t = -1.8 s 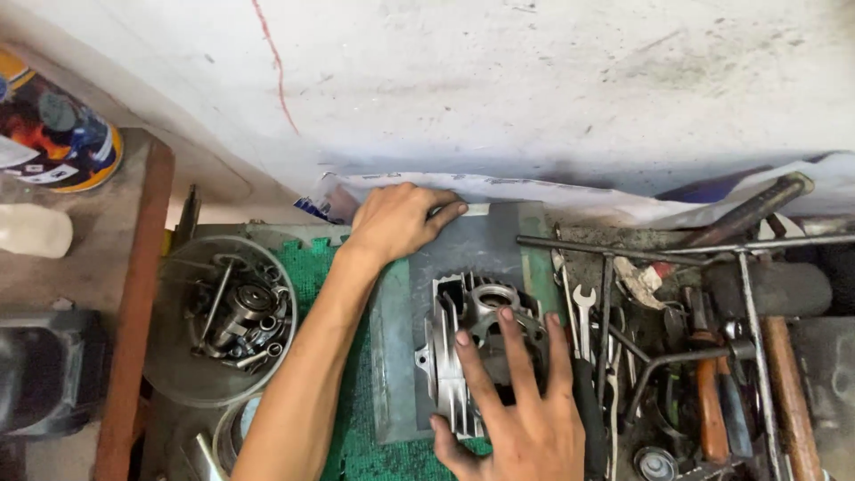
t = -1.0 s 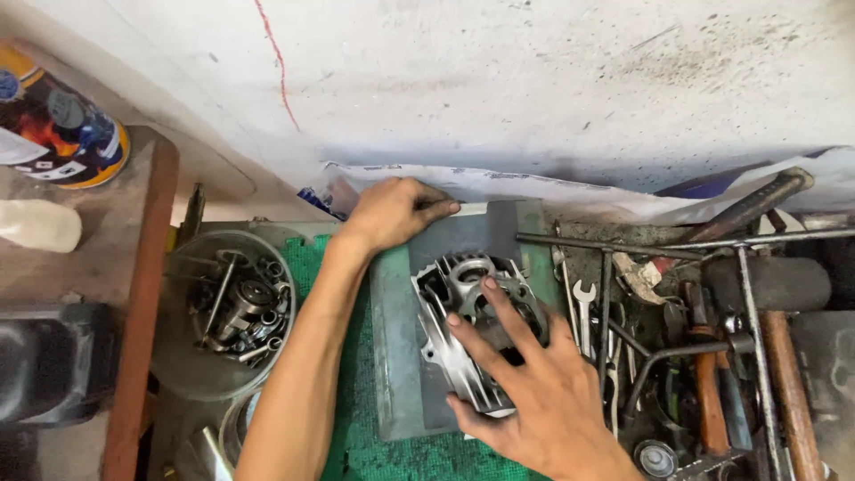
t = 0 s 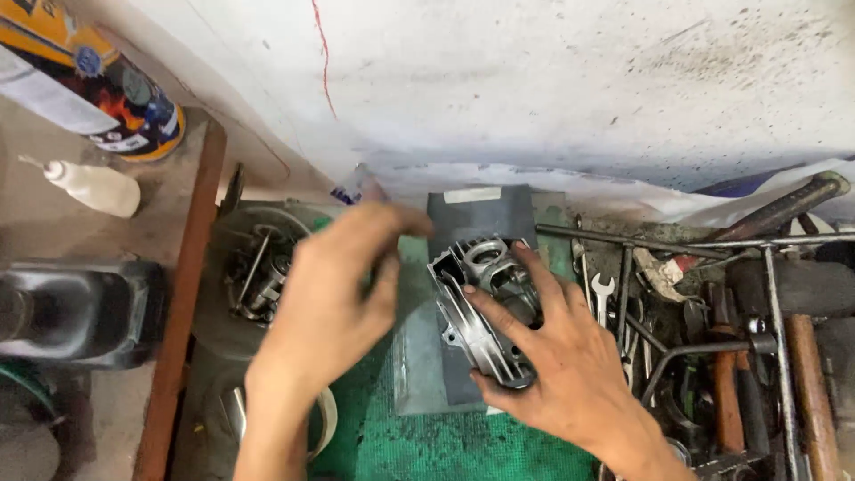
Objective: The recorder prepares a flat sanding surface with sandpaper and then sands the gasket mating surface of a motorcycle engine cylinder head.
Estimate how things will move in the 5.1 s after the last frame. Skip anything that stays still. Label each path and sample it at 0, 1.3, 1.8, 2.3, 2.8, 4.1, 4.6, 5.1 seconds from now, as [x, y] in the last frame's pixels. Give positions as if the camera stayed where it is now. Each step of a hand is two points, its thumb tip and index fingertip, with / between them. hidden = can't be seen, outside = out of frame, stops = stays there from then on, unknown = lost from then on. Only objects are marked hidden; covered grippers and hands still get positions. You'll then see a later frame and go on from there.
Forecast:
finned metal cylinder head: [492, 309] [514, 299] [502, 311] [489, 321] [501, 324] [495, 327] [502, 319] [513, 271]
left hand: [393, 262]/[422, 225] [475, 212]/[500, 184] stops
right hand: [480, 382]/[469, 289] [505, 359]/[514, 278] [501, 370]/[509, 292] [494, 385]/[493, 304] [500, 383]/[505, 303] [495, 392]/[494, 308] [492, 379]/[507, 296] [497, 338]/[517, 251]

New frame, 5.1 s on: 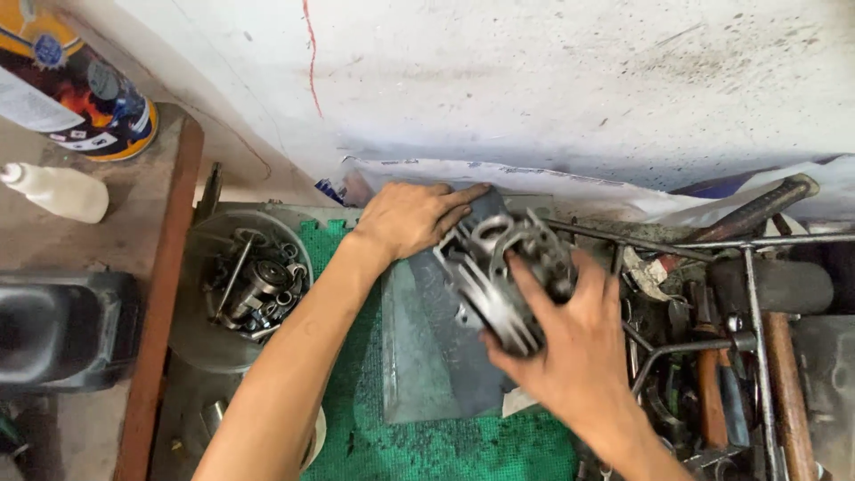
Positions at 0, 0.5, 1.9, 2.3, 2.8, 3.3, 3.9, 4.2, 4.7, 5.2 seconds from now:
finned metal cylinder head: [508, 278] [489, 292] [505, 285] [503, 312] [493, 273] [486, 271] [496, 307] [495, 281] [487, 261] [501, 311]
left hand: [462, 217]/[488, 185] [464, 217]/[491, 184] [466, 203]/[477, 183] [458, 198]/[458, 195] stops
right hand: [492, 345]/[513, 258] [495, 362]/[494, 276] [466, 340]/[519, 249] [471, 371]/[501, 281] [460, 336]/[495, 248] [456, 336]/[482, 245] [468, 370]/[489, 282] [466, 346]/[494, 257] [465, 326]/[487, 236] [473, 374]/[492, 287]

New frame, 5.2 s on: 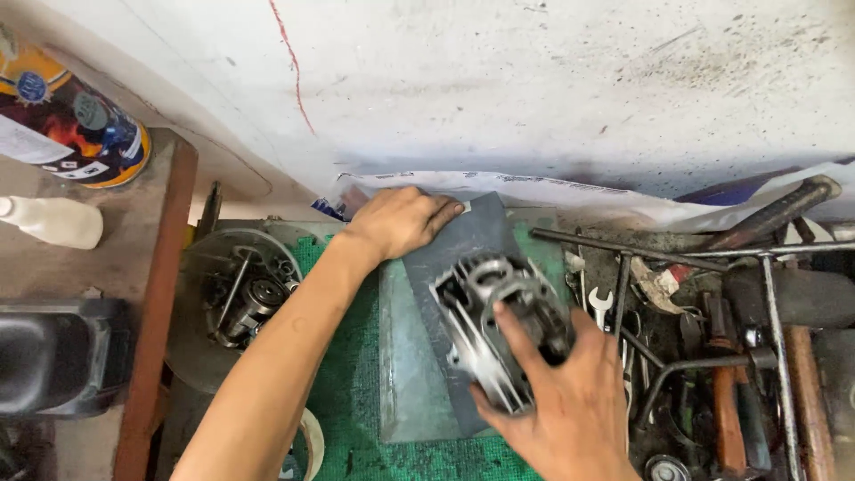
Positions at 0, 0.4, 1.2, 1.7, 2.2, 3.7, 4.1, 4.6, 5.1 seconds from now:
finned metal cylinder head: [502, 329] [495, 329] [491, 363] [497, 343] [484, 297] [503, 371] [482, 288] [486, 298] [500, 350]
right hand: [476, 394]/[492, 306] [478, 403]/[493, 313] [478, 431]/[485, 348] [476, 415]/[486, 317] [462, 368]/[477, 269] [493, 446]/[496, 361] [470, 365]/[481, 270] [458, 362]/[478, 270] [482, 420]/[493, 327]

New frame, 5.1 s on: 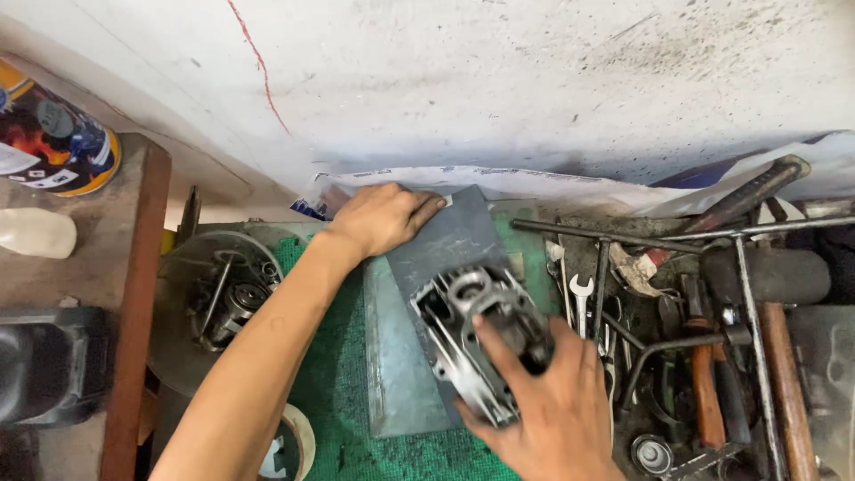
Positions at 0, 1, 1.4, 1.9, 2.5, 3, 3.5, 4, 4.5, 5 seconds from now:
finned metal cylinder head: [482, 341] [477, 299] [473, 283] [484, 348] [484, 354] [565, 294] [535, 346] [522, 347] [502, 308] [563, 333]
dark gray sandpaper sheet: [457, 301] [458, 309] [458, 307] [452, 295] [457, 299] [476, 328] [508, 394] stops
left hand: [439, 208]/[437, 206] [438, 210]/[439, 207] [436, 208]/[438, 205] [438, 206]/[437, 206] [440, 206]/[435, 208] [445, 201]/[435, 178] [439, 325]/[468, 267] [411, 312]/[421, 268] [447, 264]/[446, 227] [479, 382]/[458, 287]
right hand: [468, 411]/[474, 319] [458, 367]/[473, 279] [455, 354]/[466, 259] [469, 416]/[471, 330] [475, 421]/[481, 337] [629, 298]/[607, 251] [604, 286]/[538, 270] [616, 281]/[549, 267] [513, 367]/[542, 273] [646, 331]/[592, 299]

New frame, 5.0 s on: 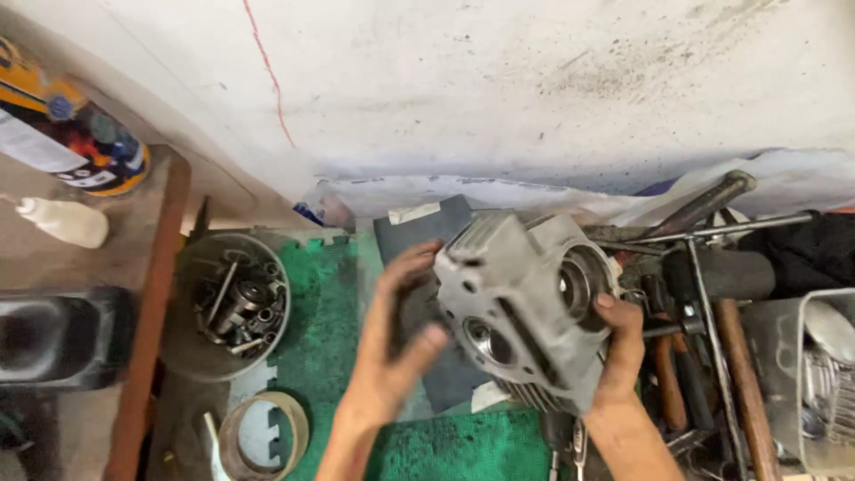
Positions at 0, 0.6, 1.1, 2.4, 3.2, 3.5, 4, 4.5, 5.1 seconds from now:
finned metal cylinder head: [530, 310] [498, 336] [524, 341] [473, 299] [464, 308] [462, 302] [447, 300] [432, 296] [437, 294]
dark gray sandpaper sheet: [441, 297] [441, 297] [441, 297] [441, 297] [441, 297] [442, 274] [435, 278] [424, 283] [435, 288]
left hand: [446, 333]/[430, 258] [468, 350]/[422, 263] [472, 368]/[429, 267] [411, 278]/[422, 256] [415, 278]/[428, 263] [402, 244]/[435, 209] [401, 227]/[413, 210] [393, 233]/[415, 202] [393, 233]/[412, 201]
right hand: [597, 301]/[555, 279] [584, 310]/[518, 313] [606, 335]/[558, 321] [448, 351]/[476, 309] [427, 362]/[467, 316] [478, 378]/[533, 292] [421, 352]/[483, 239] [451, 367]/[418, 257] [493, 277]/[394, 276]

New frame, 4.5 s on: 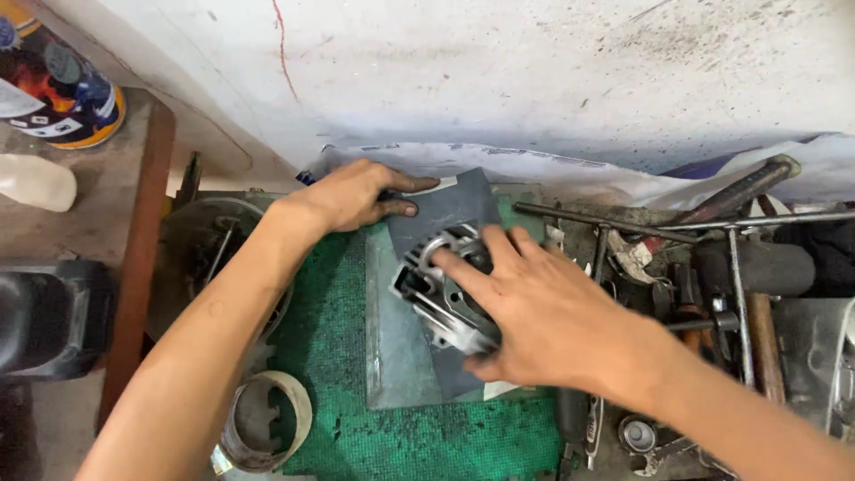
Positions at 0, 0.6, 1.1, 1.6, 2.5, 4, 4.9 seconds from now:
finned metal cylinder head: [454, 289] [468, 290] [454, 280] [469, 313] [480, 299] [477, 282] [486, 295]
dark gray sandpaper sheet: [454, 278] [463, 284] [462, 285] [458, 279] [467, 287] [489, 287] [489, 287]
left hand: [412, 214]/[438, 181] [412, 215]/[435, 179] [410, 217]/[433, 183] [413, 215]/[432, 180] [415, 218]/[436, 181] [445, 293]/[414, 246] [488, 246]/[495, 221]
right hand: [477, 371]/[445, 246] [535, 276]/[429, 272] [430, 338]/[450, 223] [519, 358]/[421, 386] [554, 319]/[472, 227] [538, 316]/[539, 208] [482, 410]/[470, 389]

